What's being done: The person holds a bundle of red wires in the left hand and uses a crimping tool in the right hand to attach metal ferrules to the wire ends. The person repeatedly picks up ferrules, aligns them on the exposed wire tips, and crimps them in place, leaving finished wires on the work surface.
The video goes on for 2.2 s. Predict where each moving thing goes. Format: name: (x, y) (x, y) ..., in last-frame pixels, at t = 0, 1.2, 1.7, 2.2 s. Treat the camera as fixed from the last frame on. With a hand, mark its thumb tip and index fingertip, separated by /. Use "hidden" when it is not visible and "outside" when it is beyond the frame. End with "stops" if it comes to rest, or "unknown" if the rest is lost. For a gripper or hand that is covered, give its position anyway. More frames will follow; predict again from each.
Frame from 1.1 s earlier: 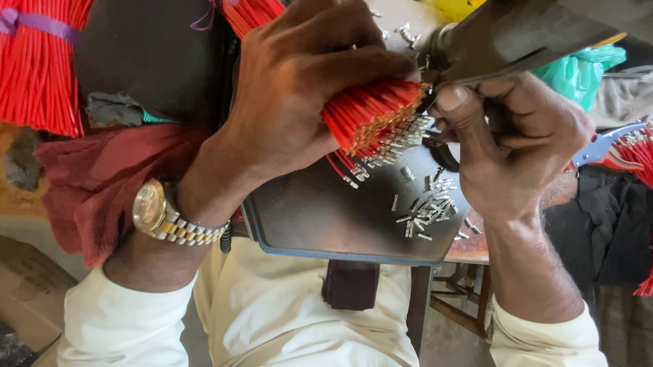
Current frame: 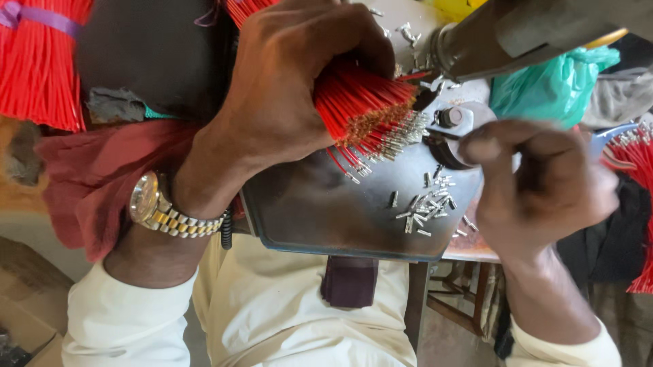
bundle of red wires: (355, 102) (341, 116) (357, 100) (356, 109)
left hand: (379, 91)/(372, 71) (380, 114)/(377, 94) (375, 88)/(373, 72) (382, 88)/(392, 66)
right hand: (469, 122)/(492, 116) (448, 133)/(448, 134) (449, 146)/(458, 135) (449, 81)/(457, 80)

